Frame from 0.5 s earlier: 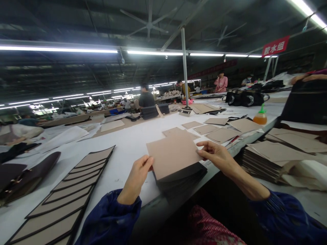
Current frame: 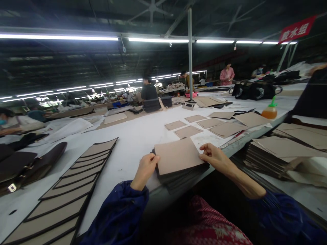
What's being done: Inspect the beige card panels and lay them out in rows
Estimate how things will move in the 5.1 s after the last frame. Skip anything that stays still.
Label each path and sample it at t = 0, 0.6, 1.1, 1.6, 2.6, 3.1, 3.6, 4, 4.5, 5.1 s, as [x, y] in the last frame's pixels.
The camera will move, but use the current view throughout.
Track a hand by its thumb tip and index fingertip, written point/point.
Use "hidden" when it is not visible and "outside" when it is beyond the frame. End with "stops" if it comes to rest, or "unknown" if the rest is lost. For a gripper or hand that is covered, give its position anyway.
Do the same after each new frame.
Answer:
beige card panel: [178, 155] [179, 157] [177, 157] [177, 157] [178, 158] [179, 157] [176, 142] [163, 134] [153, 134] [152, 134]
black curved backing panel: [180, 161] [180, 161] [180, 161] [180, 161] [180, 161] [181, 155] [174, 139] [154, 131] [140, 134] [140, 134]
left hand: [159, 156]/[155, 164] [158, 157]/[156, 164] [158, 158]/[155, 163] [158, 158]/[157, 162] [160, 159]/[170, 158] [168, 164]/[170, 159] [154, 146]/[152, 138] [152, 143]/[159, 147] [144, 141]/[148, 137] [141, 141]/[147, 137]
right hand: [199, 155]/[200, 150] [198, 156]/[199, 152] [199, 157]/[196, 156] [198, 157]/[194, 159] [192, 156]/[186, 138] [183, 138]/[182, 138] [187, 137]/[184, 133] [175, 130]/[175, 124] [166, 131]/[169, 117] [171, 119]/[171, 118]

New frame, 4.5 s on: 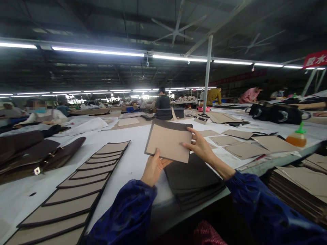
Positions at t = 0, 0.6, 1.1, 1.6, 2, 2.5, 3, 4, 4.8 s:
beige card panel: [169, 142] [169, 142] [172, 143] [172, 144] [172, 144] [172, 146] [171, 144] [172, 142] [157, 146]
black curved backing panel: [169, 141] [169, 140] [172, 141] [172, 141] [172, 142] [172, 144] [171, 142] [172, 139] [157, 145]
left hand: [160, 148]/[164, 144] [157, 147]/[163, 144] [161, 149]/[166, 146] [162, 149]/[168, 148] [162, 149]/[168, 148] [161, 149]/[168, 148] [160, 149]/[166, 147] [159, 148]/[161, 143] [186, 182]/[188, 172]
right hand: [183, 142]/[187, 128] [189, 130]/[188, 130] [191, 134]/[194, 138] [191, 134]/[193, 139] [191, 134]/[193, 139] [191, 136]/[193, 141] [192, 136]/[194, 134] [187, 152]/[189, 156] [174, 151]/[174, 140]

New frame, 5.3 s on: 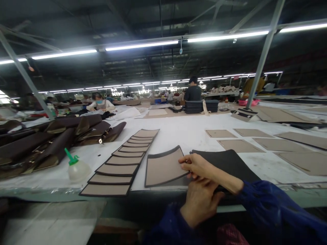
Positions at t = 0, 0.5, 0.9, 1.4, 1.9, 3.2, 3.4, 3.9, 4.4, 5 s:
beige card panel: [240, 146] [240, 146] [240, 146] [244, 145] [250, 145] [272, 161] [267, 161] [239, 147] [261, 150] [250, 168]
left hand: [225, 195]/[223, 187] [222, 193]/[224, 175] [227, 212]/[223, 176] [223, 201]/[233, 182] [212, 162]/[209, 155] [216, 159]/[214, 163] [215, 159]/[213, 164] [205, 152]/[202, 160] [206, 153]/[203, 160] [208, 162]/[205, 169]
right hand: [182, 166]/[179, 162] [230, 151]/[227, 146] [242, 156]/[241, 148] [236, 150]/[239, 148] [233, 146]/[239, 147] [220, 130]/[222, 131] [215, 131]/[216, 131] [245, 118]/[237, 115] [284, 165]/[279, 164] [270, 183]/[276, 181]

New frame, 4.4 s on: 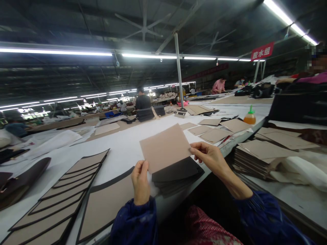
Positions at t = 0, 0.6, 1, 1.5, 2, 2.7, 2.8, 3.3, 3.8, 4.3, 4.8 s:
beige card panel: [166, 148] [169, 162] [169, 163] [171, 165] [171, 166] [172, 165] [172, 165] [165, 146] [149, 153] [143, 155] [146, 162]
black curved backing panel: [174, 171] [174, 171] [174, 171] [174, 171] [174, 171] [172, 164] [171, 163] [165, 144] [146, 151] [139, 154] [143, 161]
left hand: [148, 161]/[148, 168] [154, 167]/[153, 175] [155, 169]/[154, 175] [154, 170]/[154, 175] [153, 171]/[153, 174] [155, 172]/[163, 165] [155, 172]/[161, 162] [141, 162]/[137, 156] [151, 161]/[155, 169] [145, 160]/[148, 167] [148, 161]/[152, 171]
right hand: [189, 149]/[190, 148] [192, 163]/[195, 159] [191, 164]/[192, 163] [192, 166]/[189, 168] [193, 168]/[187, 171] [182, 150]/[182, 150] [181, 148]/[179, 147] [179, 144]/[177, 139] [170, 145]/[172, 140] [169, 154]/[173, 148] [164, 136]/[162, 128]

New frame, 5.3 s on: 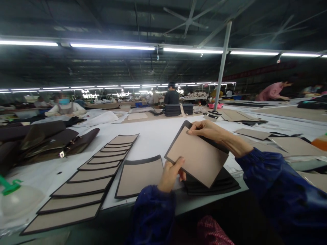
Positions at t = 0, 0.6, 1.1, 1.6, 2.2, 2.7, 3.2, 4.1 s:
beige card panel: [197, 156] [197, 158] [196, 158] [196, 159] [193, 157] [195, 158] [198, 162] [189, 152]
black curved backing panel: [197, 154] [197, 156] [196, 157] [197, 158] [194, 155] [196, 156] [199, 160] [189, 150]
left hand: [184, 158]/[186, 168] [183, 157]/[185, 168] [183, 157]/[185, 169] [184, 158]/[187, 170] [181, 156]/[182, 168] [181, 156]/[181, 169] [182, 157]/[181, 168] [175, 153]/[176, 168]
right hand: [187, 132]/[191, 135] [186, 132]/[192, 136] [186, 132]/[192, 137] [188, 135]/[191, 138] [186, 134]/[188, 136] [201, 142]/[199, 144] [204, 147]/[202, 149] [218, 120]/[208, 128]

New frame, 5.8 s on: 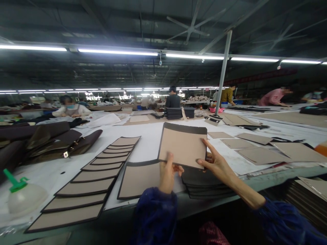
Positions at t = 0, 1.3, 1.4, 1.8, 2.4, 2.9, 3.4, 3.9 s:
beige card panel: [182, 148] [183, 146] [183, 146] [182, 147] [194, 151] [177, 144] [164, 134] [149, 166]
black curved backing panel: [182, 146] [183, 144] [183, 144] [182, 145] [195, 149] [177, 142] [164, 133] [149, 165]
left hand: [172, 152]/[180, 163] [172, 151]/[177, 157] [174, 152]/[180, 157] [175, 153]/[182, 159] [184, 157]/[188, 163] [171, 152]/[179, 162] [192, 167]/[194, 167] [191, 170]/[192, 170]
right hand: [198, 160]/[204, 139] [201, 153]/[201, 140] [201, 154]/[201, 141] [202, 149]/[207, 131] [192, 134]/[195, 133] [196, 130]/[195, 119] [178, 139]/[178, 134] [163, 162]/[160, 159]

